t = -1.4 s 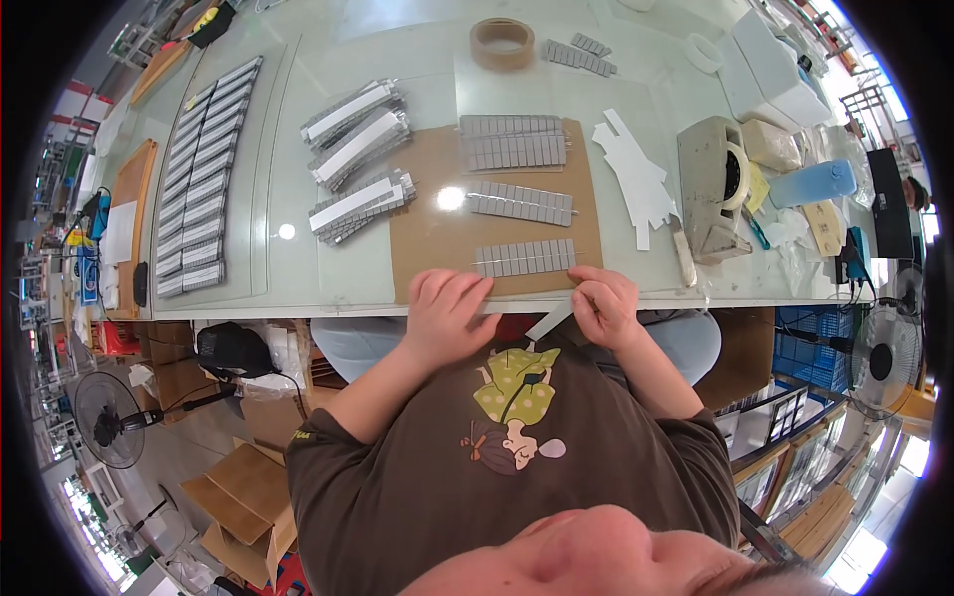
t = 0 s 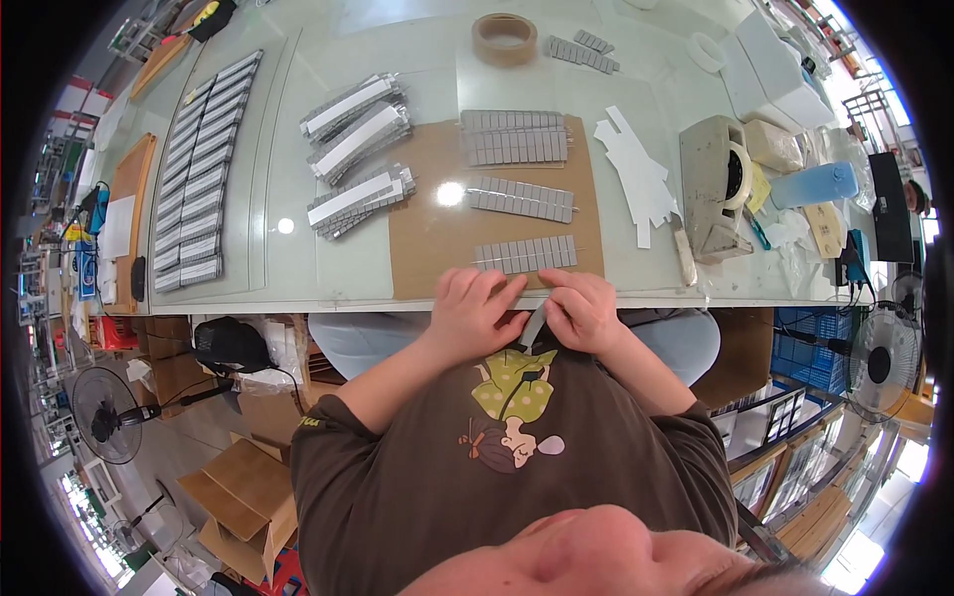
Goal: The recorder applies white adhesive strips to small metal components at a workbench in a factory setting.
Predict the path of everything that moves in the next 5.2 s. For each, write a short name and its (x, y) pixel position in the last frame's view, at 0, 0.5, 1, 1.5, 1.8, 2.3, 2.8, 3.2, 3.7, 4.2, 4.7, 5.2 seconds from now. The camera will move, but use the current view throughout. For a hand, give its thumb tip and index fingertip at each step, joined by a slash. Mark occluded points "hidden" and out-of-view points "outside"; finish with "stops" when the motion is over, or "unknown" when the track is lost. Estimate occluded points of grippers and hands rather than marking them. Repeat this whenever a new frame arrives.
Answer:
white backing strip: (534, 325) (530, 326) (530, 321) (515, 304) (515, 304) (517, 304) (521, 304) hidden hidden hidden hidden (543, 310)
right hand: (550, 301)/(556, 299) (540, 300)/(546, 296) (540, 301)/(547, 299) (529, 303)/(535, 299) (529, 303)/(534, 300) (532, 301)/(538, 298) (539, 295)/(543, 294) (528, 304)/(536, 303) (530, 294)/(538, 293) (521, 292)/(530, 290) (523, 291)/(530, 288) (560, 284)/(564, 281)

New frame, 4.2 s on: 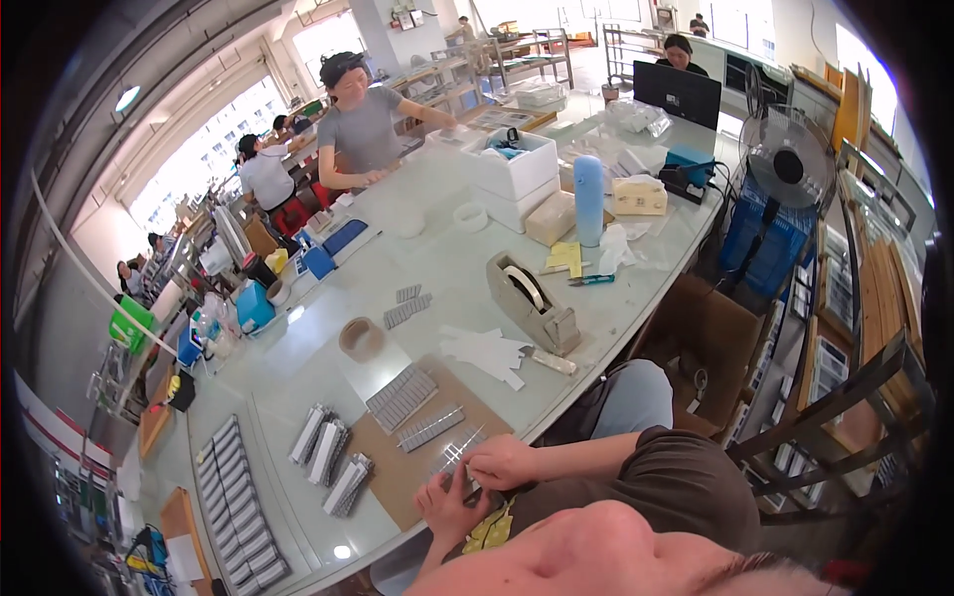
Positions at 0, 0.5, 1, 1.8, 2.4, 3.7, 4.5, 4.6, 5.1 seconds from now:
white backing strip: hidden hidden (481, 475) (470, 494) (449, 488) (451, 455) stops
left hand: (485, 490)/(461, 465) (483, 493)/(459, 470) (466, 501)/(450, 484) stops
right hand: (475, 476)/(480, 470) (477, 474)/(480, 469) (496, 452)/(496, 448) (488, 474)/(484, 470) (479, 485)/(476, 480) (484, 424)/(483, 420) (563, 322)/(563, 312) (573, 300)/(576, 292) (581, 293)/(580, 292)

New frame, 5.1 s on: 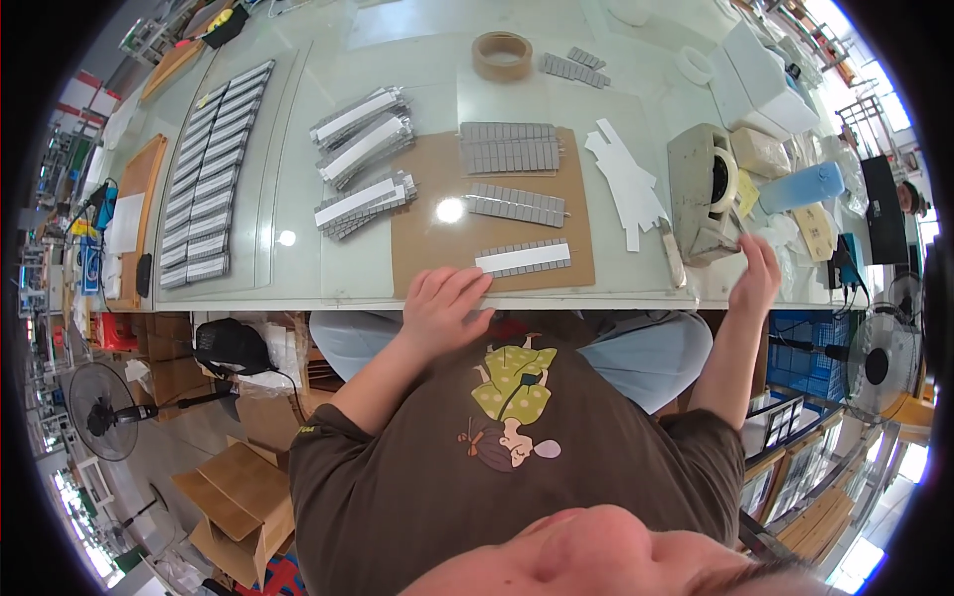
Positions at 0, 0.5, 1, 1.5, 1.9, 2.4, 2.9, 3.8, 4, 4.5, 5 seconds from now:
left hand: (486, 309)/(486, 279) (518, 325)/(517, 299) (515, 301)/(510, 300) (517, 272)/(515, 262) (515, 271)/(502, 266) (514, 271)/(499, 267) (462, 289)/(456, 283) (495, 307)/(496, 268) (499, 305)/(496, 263) (489, 309)/(481, 289) (490, 313)/(479, 292)
right hand: (743, 242)/(740, 239) (587, 320)/(596, 320) (551, 297)/(548, 288) (561, 260)/(565, 264) (557, 264)/(566, 263) (568, 289)/(580, 258) (563, 293)/(573, 259) (715, 231)/(715, 233) (731, 226)/(734, 228) (681, 278)/(683, 272) (524, 297)/(502, 282)

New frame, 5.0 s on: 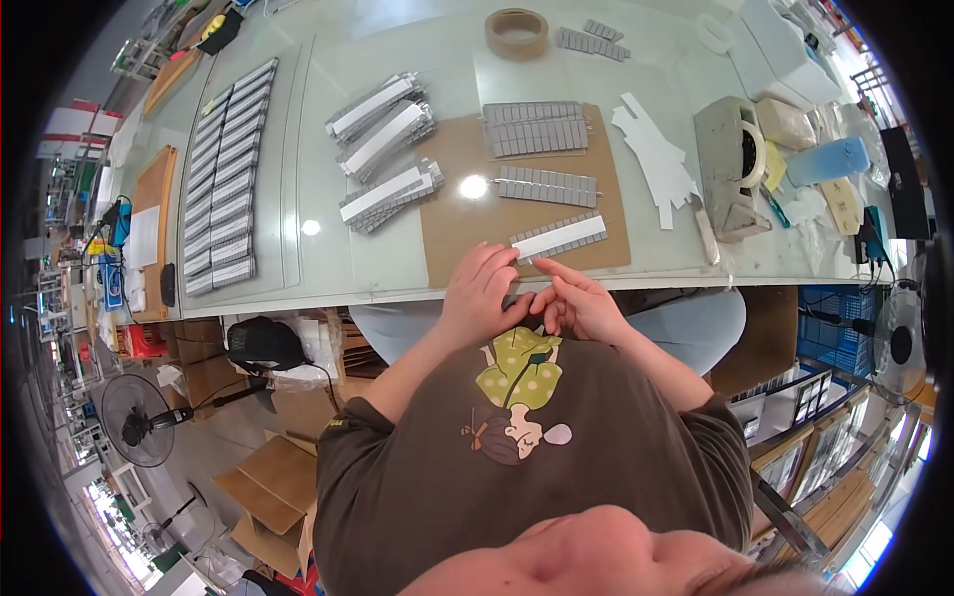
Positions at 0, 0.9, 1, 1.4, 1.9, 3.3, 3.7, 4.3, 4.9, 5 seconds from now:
gray segmented metal strip: (559, 237) (559, 237) (555, 234) (487, 276) (367, 190) (380, 185) stops
white backing strip: (559, 237) (559, 237) (555, 234) (484, 278) (367, 190) (380, 185) stops
gray segmented metal strip: (547, 186) (547, 186) (547, 186) (547, 186) (539, 183) (572, 236) stops
white backing strip: hidden hidden hidden hidden hidden (646, 229) (621, 304) (565, 297) stops
left hand: (524, 295)/(512, 275) (530, 291)/(523, 258) (528, 293)/(523, 261) (466, 300)/(477, 303) (342, 204)/(342, 224) (530, 297)/(533, 263) (561, 294)/(566, 260) (572, 291)/(576, 256) stops
right hand: (557, 277)/(534, 262) (547, 281)/(542, 249) (565, 272)/(570, 239) (528, 286)/(519, 256) (561, 204)/(562, 176) (657, 275)/(663, 253) (667, 280)/(664, 283) (593, 279)/(601, 275) (599, 272)/(605, 272) (599, 272)/(605, 272)

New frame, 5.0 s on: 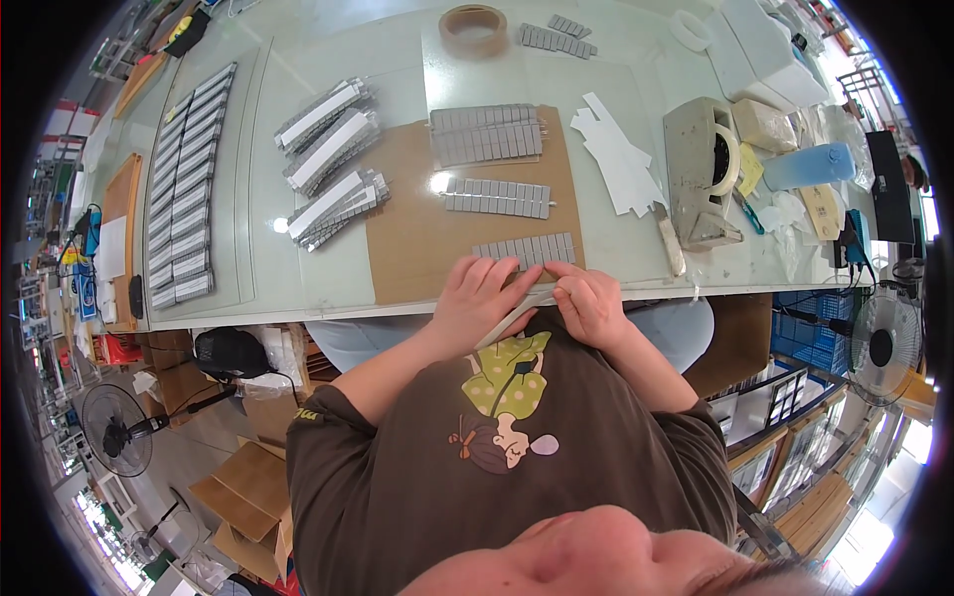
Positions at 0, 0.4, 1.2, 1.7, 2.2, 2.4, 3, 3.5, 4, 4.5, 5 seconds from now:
white backing strip: (516, 313) (516, 317) (531, 309) (535, 316) (531, 307) (509, 308) (510, 315) (497, 317) (543, 285) (526, 254) (524, 254)
left hand: (528, 310)/(534, 271) (525, 313)/(530, 272) (543, 313)/(555, 269) (523, 315)/(534, 282) (485, 306)/(488, 281) (488, 306)/(490, 280) (508, 308)/(520, 274) (489, 305)/(495, 270) (491, 314)/(494, 286) (492, 310)/(493, 280) unknown
right hand: (554, 288)/(561, 288) (551, 295)/(558, 293) (567, 291)/(575, 288) (573, 299)/(577, 297) (576, 278)/(569, 266) (543, 288)/(538, 276) (541, 287)/(535, 276) (519, 295)/(503, 280) (592, 261)/(588, 251) (575, 240)/(574, 233) (571, 240)/(569, 234)

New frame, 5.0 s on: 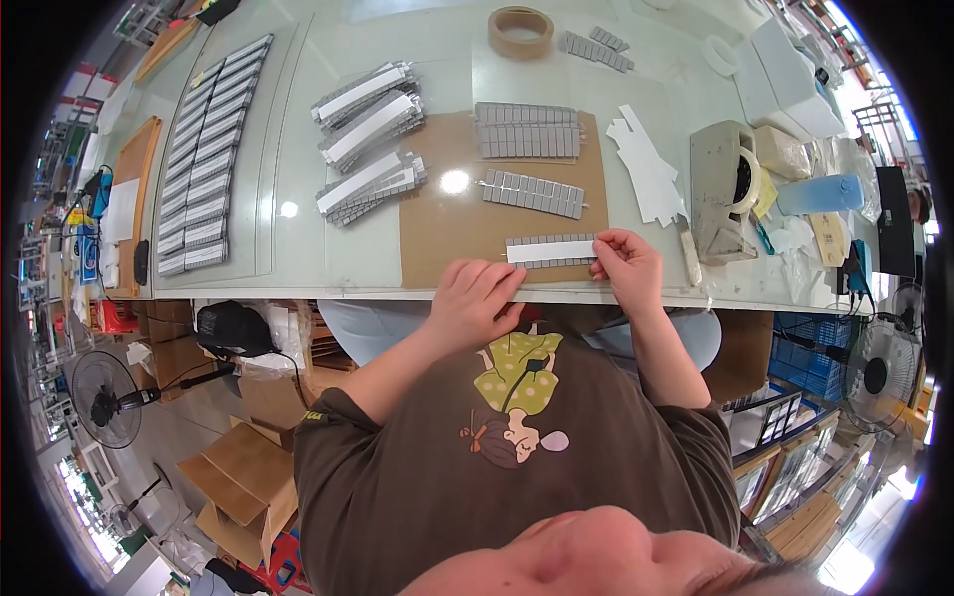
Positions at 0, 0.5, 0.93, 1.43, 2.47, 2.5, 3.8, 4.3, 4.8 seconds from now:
right hand: (596, 243)/(594, 237) (594, 243)/(594, 236) (734, 243)/(744, 239) (749, 222)/(745, 223) (595, 292)/(601, 289) (596, 292)/(602, 289) (592, 293)/(597, 292) (558, 310)/(565, 305) (567, 294)/(570, 288)

